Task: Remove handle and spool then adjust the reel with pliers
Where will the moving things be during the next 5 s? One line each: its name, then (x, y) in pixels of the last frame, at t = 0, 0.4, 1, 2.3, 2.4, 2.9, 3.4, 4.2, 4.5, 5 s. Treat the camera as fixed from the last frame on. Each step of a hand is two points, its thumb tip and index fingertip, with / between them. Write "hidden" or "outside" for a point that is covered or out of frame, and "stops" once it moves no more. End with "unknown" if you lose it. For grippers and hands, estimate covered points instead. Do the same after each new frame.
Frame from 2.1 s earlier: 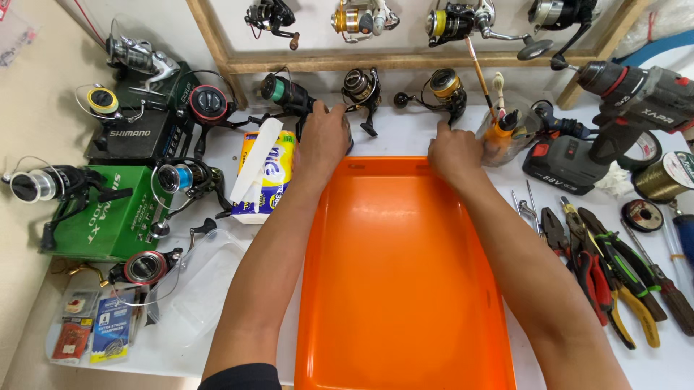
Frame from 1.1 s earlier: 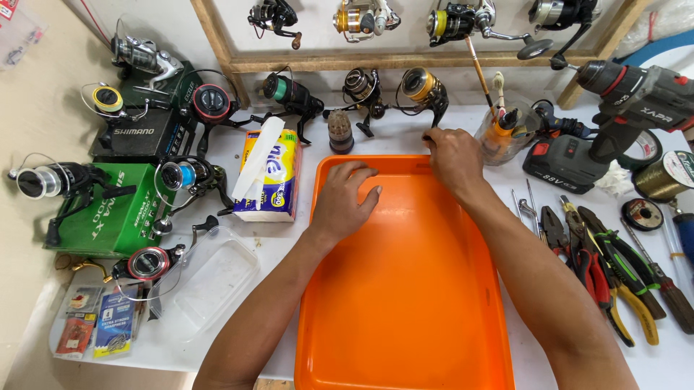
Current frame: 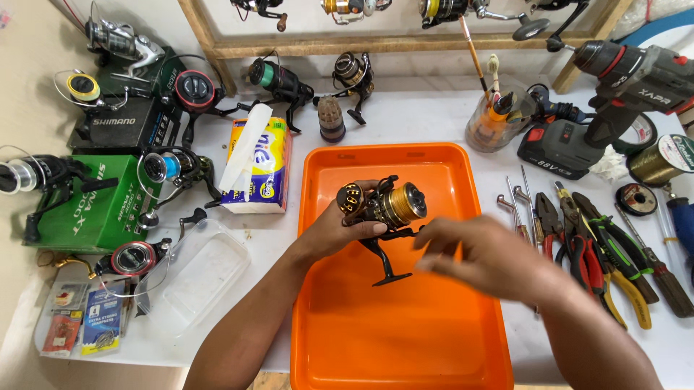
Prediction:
black and gold spinning reel: (390, 208) (388, 216) (383, 216) (405, 193) (403, 194) (386, 181) (428, 164) (434, 155) (434, 153) (424, 167)
reel crank handle with round knob: (360, 206) (361, 222) (370, 180) (361, 209) (358, 210) (345, 206) (373, 198) (385, 176) (406, 213) (399, 224)
small metal handle sleeve: hidden hidden hidden (386, 221) (382, 219) (370, 209) (403, 195) (418, 186) (421, 188) (412, 196)
left hand: (384, 232)/(384, 189) (383, 234)/(383, 188) (378, 210)/(382, 184) (353, 194)/(348, 183) (350, 194)/(344, 184) (339, 187)/(329, 180) (338, 181)/(349, 196) (353, 195)/(341, 191) (390, 253)/(390, 229) (391, 275)/(391, 248)
right hand: (424, 263)/(411, 245) (423, 200)/(426, 219) (411, 201)/(419, 209) (415, 205)/(393, 182) (423, 202)/(397, 172) (415, 230)/(391, 215) (492, 191)/(468, 228) (489, 174)/(474, 212) (483, 178)/(473, 215) (475, 189)/(468, 225)

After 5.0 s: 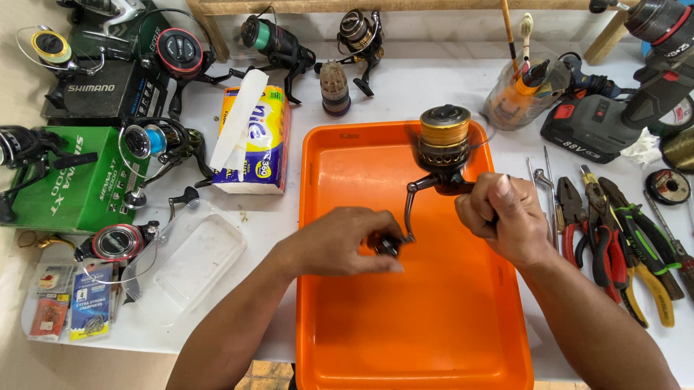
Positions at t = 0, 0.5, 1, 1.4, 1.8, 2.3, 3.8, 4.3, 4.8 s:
black and gold spinning reel: (444, 149) (442, 142) (409, 176) (363, 174) (371, 176) (378, 180) (389, 181) (370, 178) (385, 180)
reel crank handle with round knob: (409, 211) (411, 210) (386, 224) (397, 194) (420, 178) (418, 216) (424, 231) (416, 213) (428, 208)
small metal handle sleeve: (426, 182) (426, 183) (407, 222) (385, 211) (397, 213) (392, 222) (406, 229) (404, 210) (407, 221)
left hand: (400, 270)/(400, 239) (403, 266)/(412, 237) (358, 191)/(367, 150) (394, 187)/(389, 187) (390, 184)/(378, 163) (395, 189)/(392, 188) (405, 203)/(399, 192) (394, 209)/(368, 156) (399, 214)/(391, 160)
right hand: (502, 177)/(490, 217) (492, 184)/(482, 223) (494, 192)/(491, 234) (443, 173)/(454, 143) (410, 203)/(399, 190) (411, 199)/(422, 204) (415, 233)/(436, 217) (410, 231)/(411, 245) (448, 203)/(444, 187)

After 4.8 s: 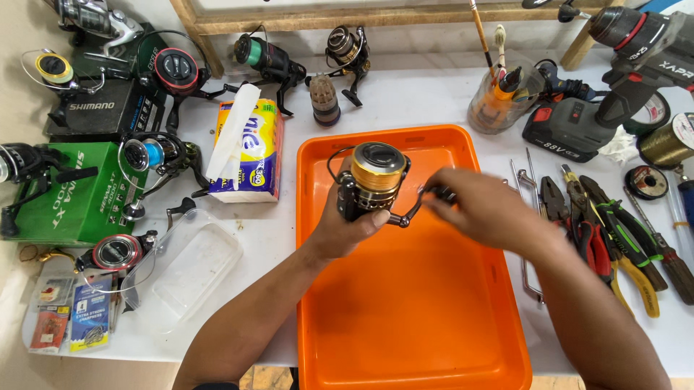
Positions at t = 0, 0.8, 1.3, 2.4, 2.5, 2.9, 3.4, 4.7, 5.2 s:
black and gold spinning reel: (372, 182) (346, 166) (363, 169) (360, 156) (362, 158) (371, 171) (347, 160) stops
reel crank handle with round knob: (415, 208) (392, 214) (410, 204) (395, 209) (394, 214) (412, 196) (389, 218) (399, 209) (398, 210)
small metal handle sleeve: (394, 220) (371, 200) (379, 207) (377, 194) (377, 193) (383, 206) (367, 196) (371, 197) (373, 191)
left hand: (386, 214)/(377, 163) (363, 188)/(368, 162) (375, 193)/(378, 160) (375, 180)/(370, 155) (374, 179)/(369, 156) (382, 195)/(377, 166) (362, 181)/(357, 161) (363, 186)/(359, 161) (367, 183)/(359, 152)
right hand: (433, 202)/(430, 187) (407, 240)/(402, 229) (433, 210)/(431, 207) (402, 235)/(405, 228) (402, 242)/(412, 243) (433, 195)/(432, 177) (403, 253)/(401, 247) (418, 234)/(411, 230) (411, 235)/(410, 232)

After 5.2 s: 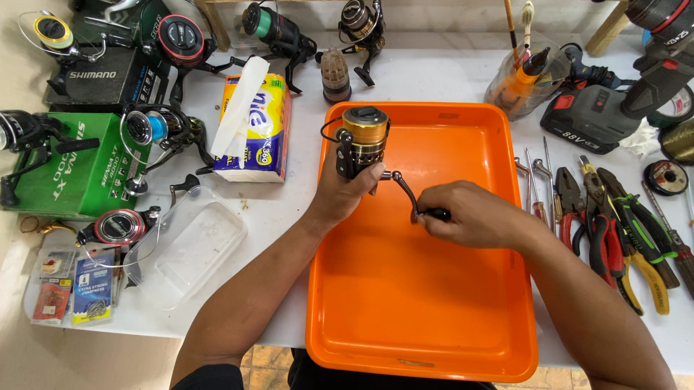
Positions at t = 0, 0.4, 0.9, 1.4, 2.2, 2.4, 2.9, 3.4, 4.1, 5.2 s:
black and gold spinning reel: (361, 142) (376, 152) (373, 143) (379, 149) (383, 152) (400, 168) (381, 148) (368, 137) (362, 133) (396, 168)
reel crank handle with round knob: (410, 195) (422, 176) (414, 195) (425, 180) (426, 198) (429, 194) (432, 178) (407, 198) (410, 197) (499, 149)
small metal handle sleeve: (385, 174) (394, 187) (397, 179) (394, 189) (400, 190) (409, 208) (398, 188) (391, 172) (385, 170) (439, 168)
left hand: (379, 165)/(372, 132) (392, 177)/(384, 145) (392, 170)/(390, 142) (393, 179)/(390, 140) (394, 186)/(386, 141) (407, 203)/(405, 150) (395, 188)/(387, 141) (387, 161)/(376, 130) (382, 158)/(382, 136) (403, 198)/(391, 166)
right hand: (423, 221)/(421, 218) (443, 153)/(436, 156) (420, 208)/(412, 207) (447, 160)/(433, 160) (445, 219)/(432, 218) (439, 175)/(431, 168) (455, 166)/(450, 172) (414, 235)/(409, 228) (424, 228)/(419, 224) (536, 113)/(526, 127)

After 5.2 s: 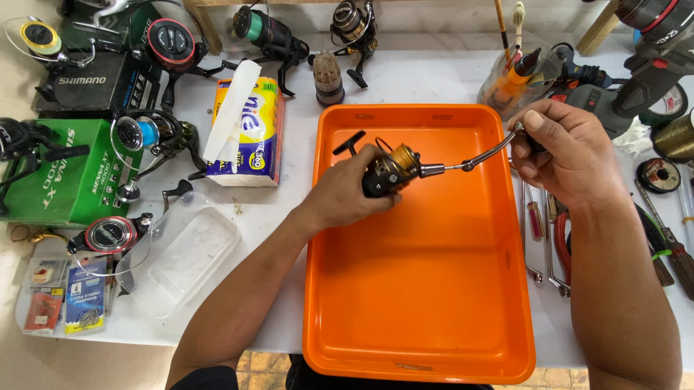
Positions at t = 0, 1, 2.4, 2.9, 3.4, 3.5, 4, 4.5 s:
black and gold spinning reel: (388, 171) (396, 208) (396, 198) stops
reel crank handle with round knob: (491, 151) (433, 179) (428, 187) (433, 180) (457, 162) (453, 169) (440, 186) (443, 200)
small metal handle sleeve: (432, 170) (379, 168) (400, 176) (401, 172) (387, 161) (387, 164) (380, 189) (376, 196)
left hand: (396, 200)/(384, 168) (395, 251)/(396, 193) (409, 187)/(411, 177) (411, 183)/(412, 161) (393, 170)/(394, 150) (393, 174)/(396, 154) (413, 198)/(391, 185) (412, 195)/(389, 193)
right hand: (526, 114)/(518, 128) (456, 201)/(448, 198) (427, 197)/(428, 194) (425, 188)/(428, 204) (446, 171)/(435, 184) (441, 181)/(430, 189) (425, 195)/(427, 205) (436, 206)/(434, 190)

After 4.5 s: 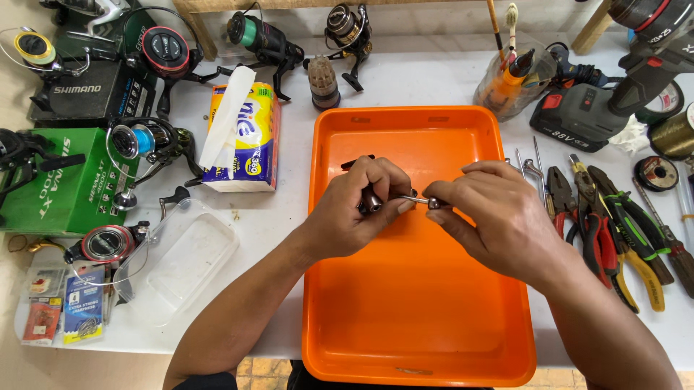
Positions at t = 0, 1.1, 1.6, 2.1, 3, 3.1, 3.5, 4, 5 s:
reel crank handle with round knob: (439, 204) (472, 210) (483, 234) (482, 230) (448, 211) (447, 207) (449, 205) (445, 212) (442, 212)
small metal handle sleeve: (372, 202) (386, 205) (400, 216) (404, 214) (417, 211) (415, 206) (418, 201) (418, 208) (423, 210)
left hand: (408, 199)/(384, 198) (383, 211)/(386, 204) (389, 217)/(409, 219) (396, 217)/(413, 210) (421, 224)/(421, 206) (416, 220)/(411, 199) (407, 206)/(421, 191) (403, 207)/(415, 201) (437, 218)/(438, 193)
right hand: (432, 210)/(429, 194) (457, 219)/(451, 206) (474, 247)/(461, 228) (472, 242)/(460, 223) (440, 225)/(433, 207) (436, 221)/(431, 204) (439, 217)/(435, 200) (439, 222)/(435, 207) (433, 190)/(413, 191)

